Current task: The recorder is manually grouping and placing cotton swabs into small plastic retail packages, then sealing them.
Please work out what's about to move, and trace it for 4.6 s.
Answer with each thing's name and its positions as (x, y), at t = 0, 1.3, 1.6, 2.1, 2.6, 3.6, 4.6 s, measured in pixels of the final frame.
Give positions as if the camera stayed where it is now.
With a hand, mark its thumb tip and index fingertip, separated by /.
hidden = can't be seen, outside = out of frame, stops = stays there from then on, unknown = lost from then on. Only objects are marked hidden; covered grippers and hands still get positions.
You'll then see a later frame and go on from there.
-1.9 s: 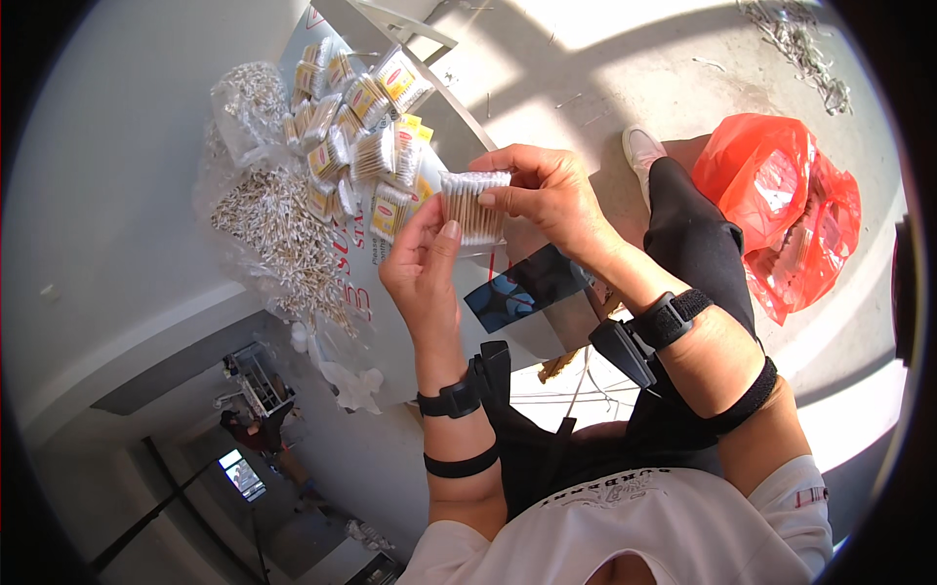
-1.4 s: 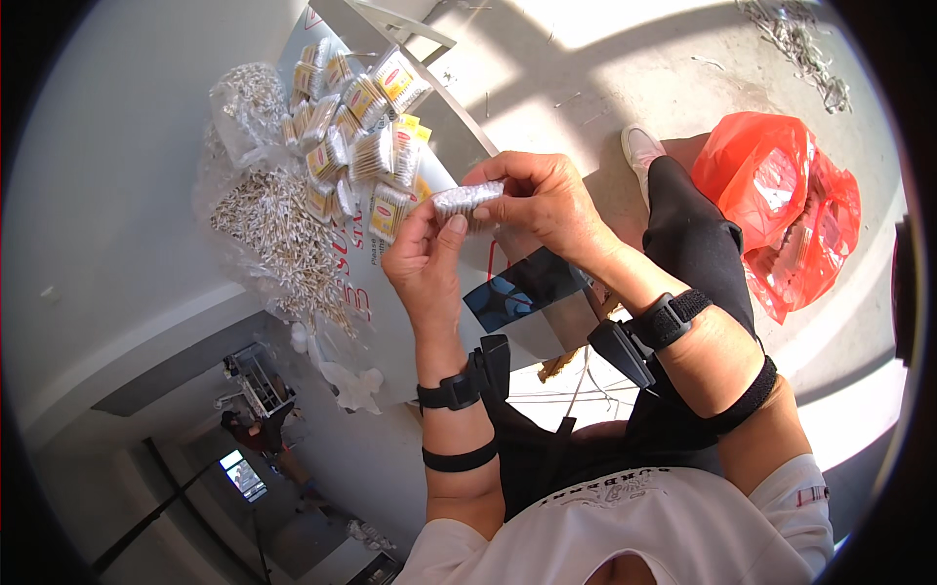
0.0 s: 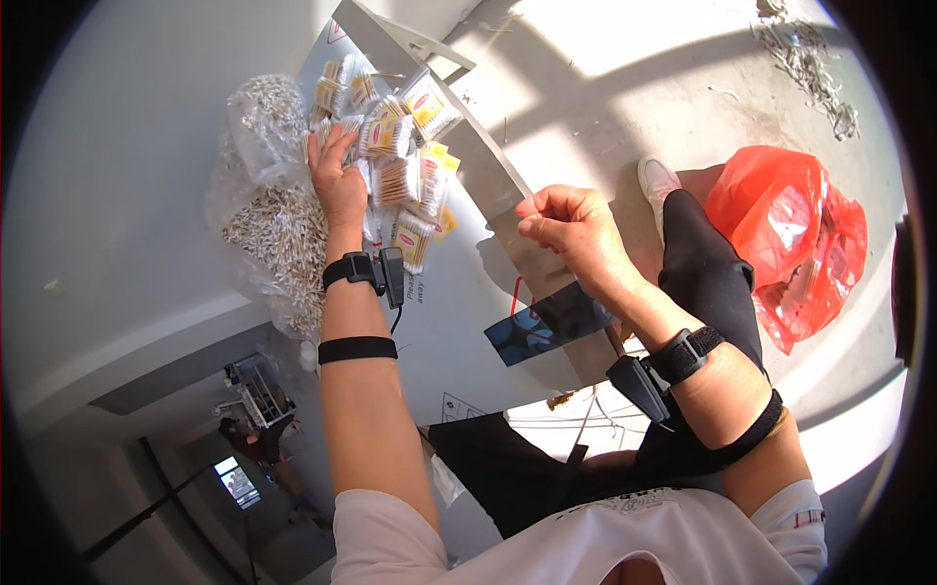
clear pack of cotton swabs: (335, 137) (357, 121) (358, 119) (334, 133) stops
yellow-labelled pack of cotton swabs: (385, 136) (385, 136) (385, 136) (385, 129) (397, 117) stops
left hand: (347, 163)/(354, 132) (350, 137)/(346, 125) (349, 139)/(348, 130) (363, 161)/(358, 131) (392, 139)/(384, 113) (390, 130)/(383, 94) (405, 137)/(380, 88)

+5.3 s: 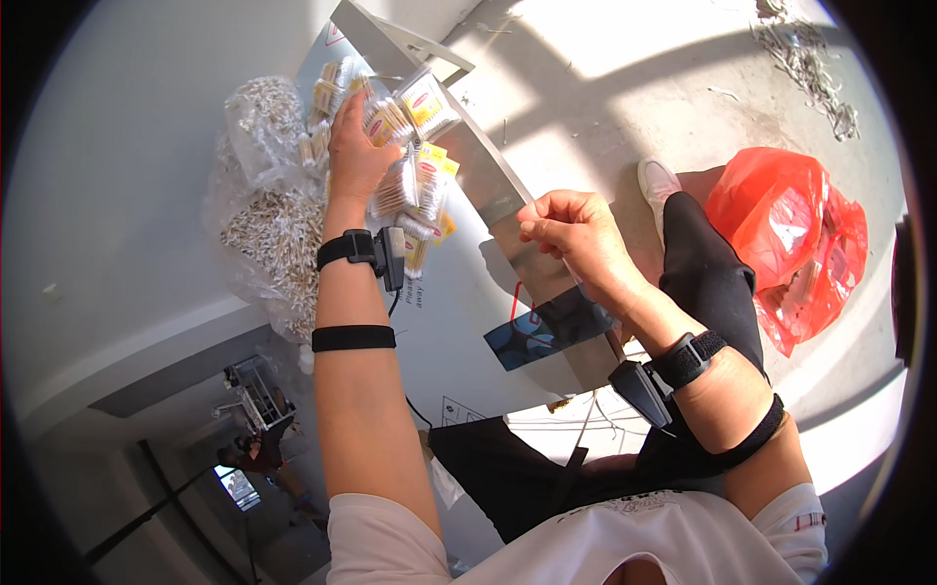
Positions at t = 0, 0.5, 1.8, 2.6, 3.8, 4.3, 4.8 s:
small empty clear plastic bag: hidden hidden hidden hidden (408, 346) (416, 364) (442, 431)
left hand: (393, 141)/(362, 93) (361, 158)/(353, 121) (379, 146)/(372, 143) (488, 380)/(478, 379) (448, 374)/(417, 359) (394, 396)/(387, 396) (418, 420)/(414, 405)
right hand: (523, 224)/(520, 228) (521, 225)/(518, 226) (525, 223)/(519, 226) (545, 235)/(540, 227) (427, 348)/(425, 331) (425, 354)/(430, 358) (466, 435)/(468, 437)

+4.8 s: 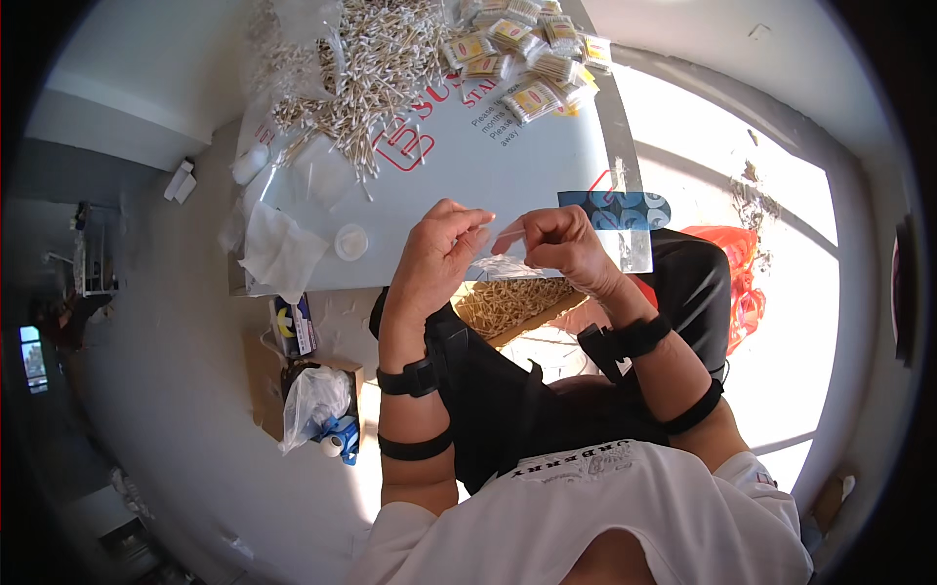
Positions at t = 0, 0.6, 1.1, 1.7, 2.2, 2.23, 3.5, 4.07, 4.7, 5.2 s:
small empty clear plastic bag: (502, 252) (643, 301) (660, 296) (696, 249) (730, 215) (727, 213) (667, 208) (651, 200) stops
small bunch of wooden cotton swabs: hidden hidden hidden hidden hidden hidden hidden (381, 137) (422, 151) (428, 160)
left hand: (477, 230)/(480, 212) (561, 284)/(559, 283) (608, 274)/(594, 282) (614, 243)/(618, 246) (664, 197)/(663, 194) (664, 197)/(665, 192) (620, 192)/(619, 185) (401, 148)/(364, 143) (463, 188)/(439, 160) (461, 189)/(442, 161)
right hand: (535, 261)/(547, 259) (598, 273)/(604, 274) (602, 268)/(604, 276) (617, 271)/(626, 272) (667, 223)/(663, 226) (667, 220)/(666, 222) (614, 224)/(623, 241) (571, 244)/(579, 247) (469, 131)/(457, 121) (530, 232)/(535, 226)

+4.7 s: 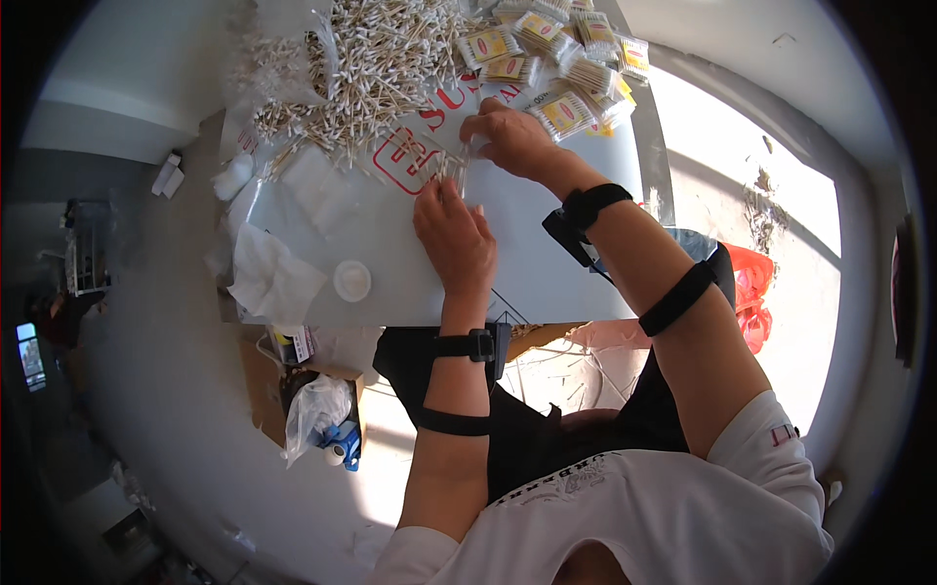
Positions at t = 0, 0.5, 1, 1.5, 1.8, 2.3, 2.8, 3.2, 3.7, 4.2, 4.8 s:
small bunch of wooden cotton swabs: (430, 167) (437, 177) (433, 188) (434, 184) (434, 193) (484, 177) (508, 244) (522, 242) (526, 240) (528, 236) (542, 246)
left hand: (476, 211)/(451, 181) (475, 213)/(455, 184) (464, 243)/(461, 226) (489, 227)/(490, 218) (428, 228)/(410, 220) (472, 207)/(458, 185) (476, 216)/(472, 201) (484, 238)/(477, 215) (514, 264)/(511, 232) (519, 259)/(517, 237) (557, 274)/(538, 223)
right hand: (485, 145)/(471, 133) (550, 267)/(556, 261) (546, 314)/(552, 310) (535, 220)/(521, 171) (554, 216)/(545, 180) (524, 225)/(521, 170) (528, 255)/(530, 233) (569, 231)/(568, 201) (552, 196)/(552, 184) (575, 229)/(579, 220) (573, 220)/(572, 215)

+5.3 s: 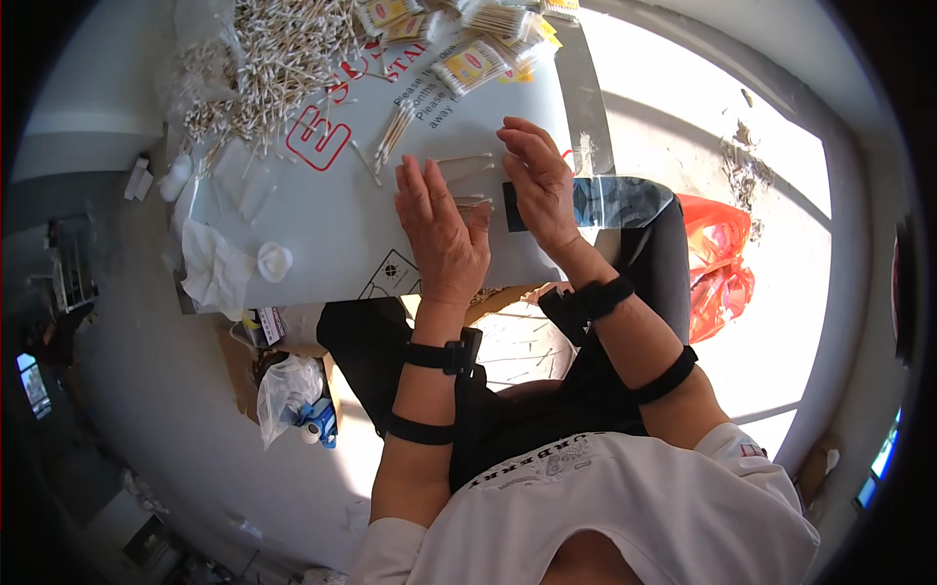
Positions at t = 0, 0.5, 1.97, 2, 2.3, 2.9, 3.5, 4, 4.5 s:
small bunch of wooden cotton swabs: (466, 190) (454, 197) (458, 209) (456, 209) (459, 208) (457, 207) stops
left hand: (488, 204)/(430, 160) (436, 219)/(393, 188) (377, 127)/(373, 121) (373, 123)/(369, 118) (396, 155)/(390, 145) (384, 148)/(379, 141) (386, 178)/(385, 170) (362, 194)/(354, 195) (406, 185)/(413, 180)
right hand: (508, 160)/(499, 142) (483, 206)/(481, 183) (478, 180)/(477, 177) (478, 182)/(477, 179) (482, 186)/(482, 184) (483, 190)/(483, 184) (485, 172)/(482, 157) (480, 186)/(480, 181) (475, 186)/(478, 182)

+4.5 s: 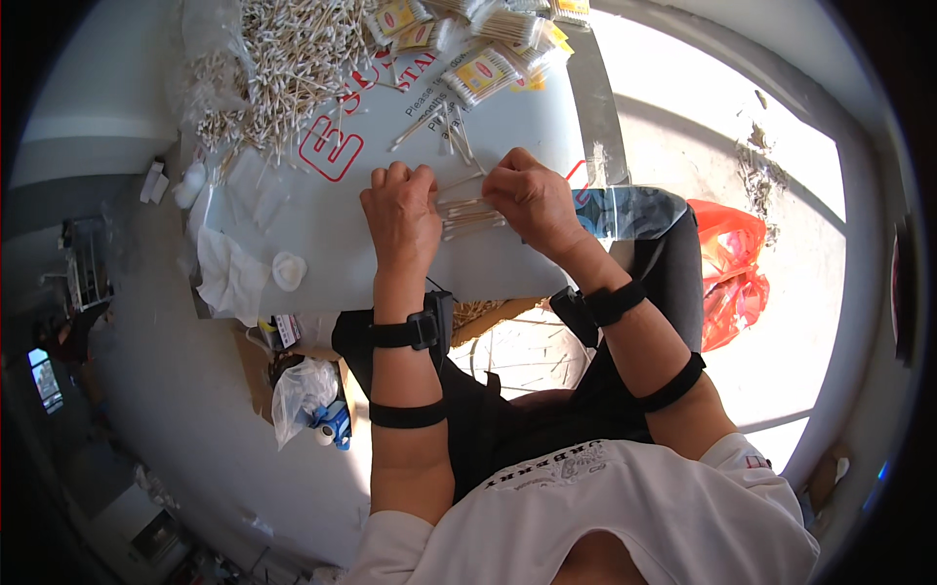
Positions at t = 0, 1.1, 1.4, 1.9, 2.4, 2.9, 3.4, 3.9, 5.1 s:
left hand: (423, 194)/(430, 188) (448, 181)/(448, 170) (452, 173)/(453, 149) (434, 185)/(417, 156) (495, 241)/(460, 179) unknown
right hand: (492, 195)/(495, 191) (492, 154)/(495, 150) (490, 159)/(486, 149) (500, 176)/(490, 149) (519, 204)/(519, 195) (510, 216)/(510, 215) (510, 220)/(510, 219) (510, 223)/(505, 212) (501, 203)/(498, 194)

